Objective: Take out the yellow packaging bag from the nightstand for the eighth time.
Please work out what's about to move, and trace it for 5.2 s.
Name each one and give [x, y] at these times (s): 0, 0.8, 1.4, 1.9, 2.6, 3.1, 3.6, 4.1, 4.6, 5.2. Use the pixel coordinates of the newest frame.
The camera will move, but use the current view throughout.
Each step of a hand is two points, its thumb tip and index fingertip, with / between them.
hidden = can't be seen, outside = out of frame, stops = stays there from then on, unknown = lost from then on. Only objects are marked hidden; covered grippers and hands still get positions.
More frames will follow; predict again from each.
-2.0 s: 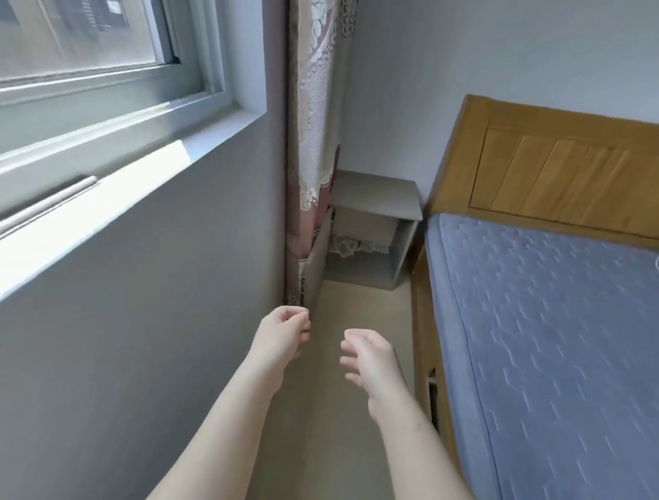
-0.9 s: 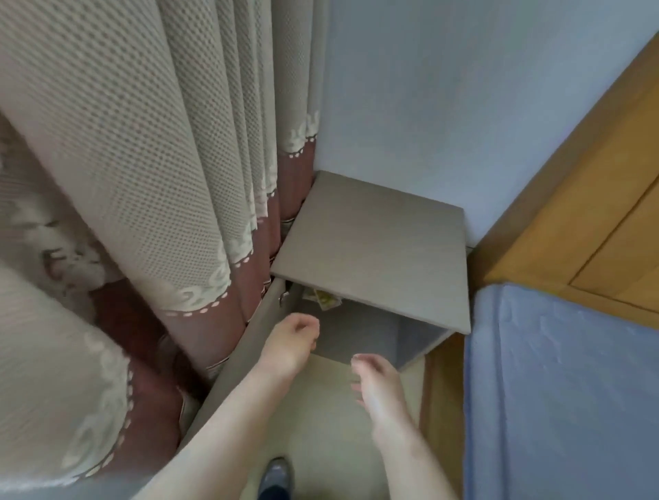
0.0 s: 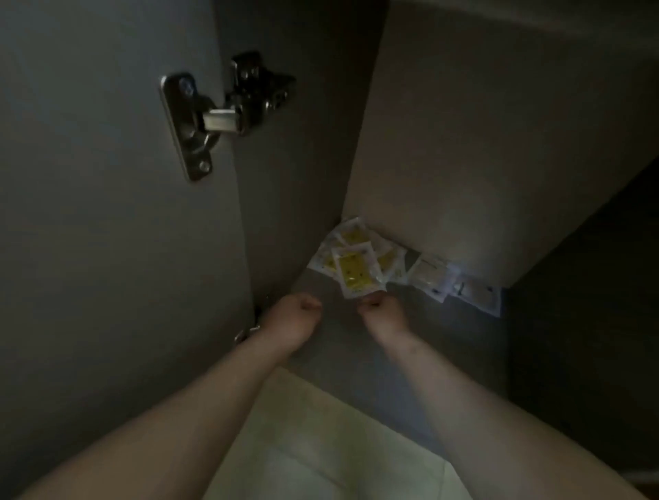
bunch of yellow and white packets: [356, 267] [356, 267] [342, 265] [344, 305] [362, 362] [365, 321] [348, 328] [322, 346] [355, 316] hidden
left hand: [314, 312]/[324, 313] [324, 345]/[322, 313] [311, 347]/[326, 323] [296, 343]/[312, 313] [347, 383]/[339, 331] [307, 356]/[321, 325] [295, 334]/[302, 316] [295, 341]/[299, 326] [308, 335]/[305, 318] unknown
right hand: [358, 308]/[355, 307] [374, 296]/[383, 277] [305, 272]/[322, 253] [334, 355]/[327, 317] [377, 415]/[354, 381] [409, 304]/[407, 283] [327, 377]/[333, 321] [344, 369]/[329, 347] [369, 351]/[369, 331] unknown

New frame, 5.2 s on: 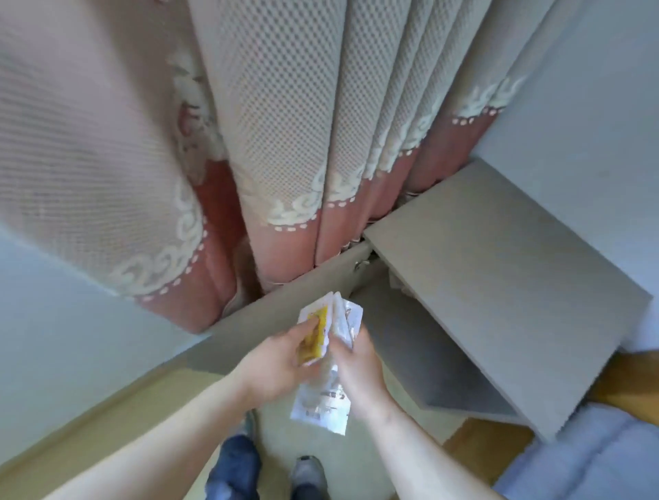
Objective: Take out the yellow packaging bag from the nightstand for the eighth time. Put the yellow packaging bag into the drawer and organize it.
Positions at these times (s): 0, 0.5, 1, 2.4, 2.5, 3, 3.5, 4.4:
bunch of yellow and white packets: [325, 356] outside hidden hidden hidden hidden hidden hidden
left hand: [329, 358]/[326, 311] outside unknown
right hand: [328, 334]/[328, 327] outside unknown

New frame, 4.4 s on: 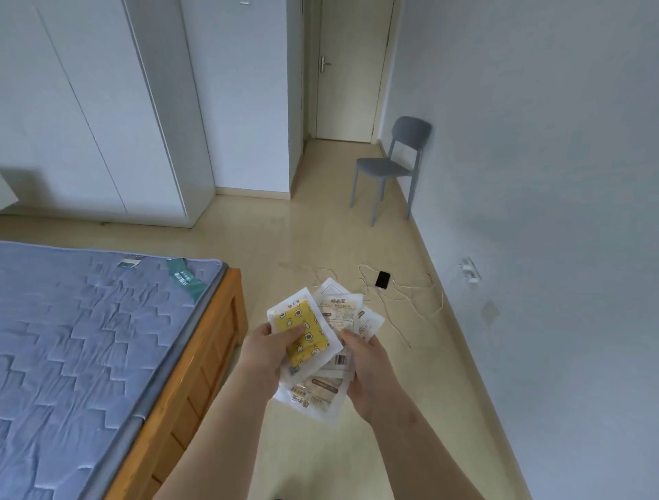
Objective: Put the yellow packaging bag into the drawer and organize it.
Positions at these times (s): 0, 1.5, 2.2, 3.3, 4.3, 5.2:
bunch of yellow and white packets: [319, 345] [234, 139] [145, 128] outside outside outside
left hand: [306, 323]/[296, 320] [226, 136]/[222, 139] [137, 128]/[135, 130] outside outside outside
right hand: [334, 331]/[324, 317] [237, 131]/[233, 128] [145, 120]/[142, 123] outside outside outside

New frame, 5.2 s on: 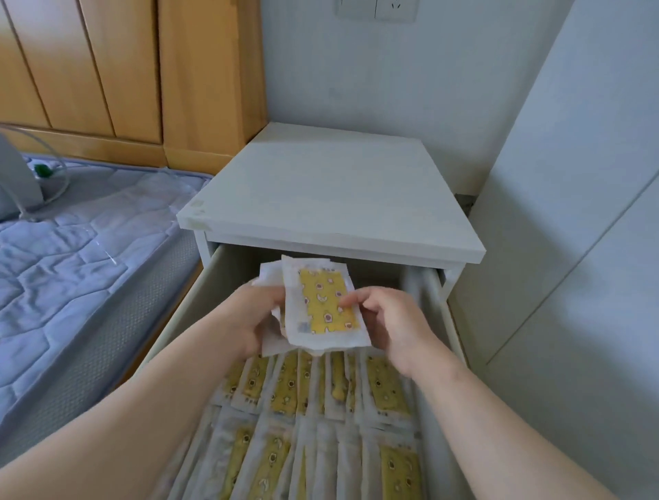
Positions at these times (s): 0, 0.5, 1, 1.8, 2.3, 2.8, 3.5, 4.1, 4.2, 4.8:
bunch of yellow and white packets: [314, 304] [335, 309] [340, 316] [343, 294] [358, 299] [358, 313] [338, 313] [346, 313] [349, 314] [351, 315]
left hand: [303, 302]/[306, 293] [311, 300]/[322, 294] [322, 305]/[339, 302] [319, 299]/[324, 284] [328, 296]/[317, 285] [336, 312]/[328, 299] [326, 313]/[323, 285] [339, 315]/[327, 287] [339, 316]/[326, 287] [341, 316]/[335, 290]
right hand: [358, 305]/[339, 308] [343, 315]/[345, 310] [352, 309]/[349, 306] [356, 292]/[356, 287] [385, 302]/[390, 291] [381, 318]/[399, 291] [339, 324]/[351, 300] [354, 318]/[368, 292] [358, 319]/[375, 298] [376, 316]/[380, 304]

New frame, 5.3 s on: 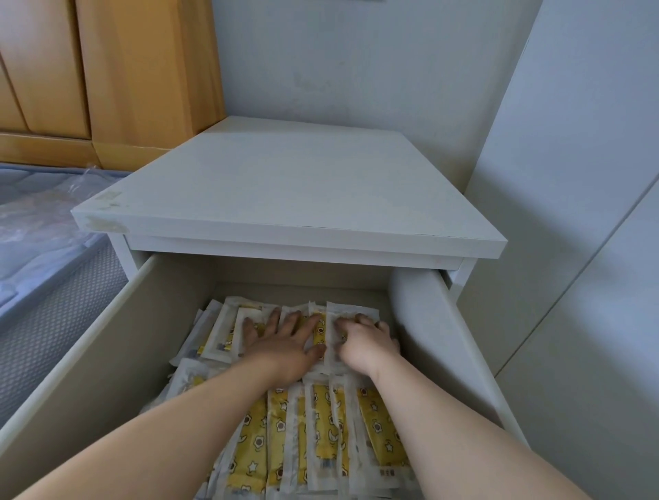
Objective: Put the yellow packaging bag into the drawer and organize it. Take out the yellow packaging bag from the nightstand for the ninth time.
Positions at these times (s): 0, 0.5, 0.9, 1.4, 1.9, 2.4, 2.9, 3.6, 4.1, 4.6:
bunch of yellow and white packets: [329, 335] [320, 336] [316, 331] [322, 305] [322, 305] hidden hidden hidden hidden hidden
left hand: [323, 341]/[318, 308] [285, 325]/[277, 301] [282, 313]/[278, 291] [247, 247]/[251, 232] unknown
right hand: [339, 340]/[332, 312] [334, 340]/[337, 312] [327, 329]/[337, 303] [374, 308]/[385, 288] unknown

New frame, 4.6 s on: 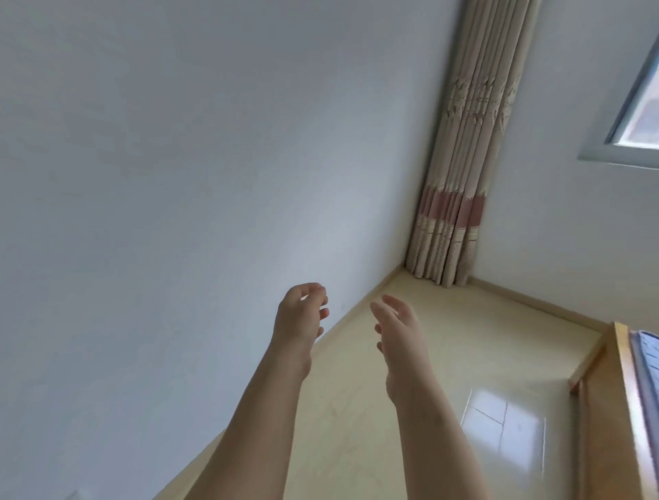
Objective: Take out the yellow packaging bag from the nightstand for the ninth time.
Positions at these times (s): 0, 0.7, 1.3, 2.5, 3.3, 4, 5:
left hand: [317, 289]/[323, 287] [482, 214]/[486, 211] [536, 191]/[539, 189] outside outside outside outside
right hand: [372, 306]/[378, 293] [513, 222]/[512, 222] [550, 200]/[550, 200] outside outside outside outside

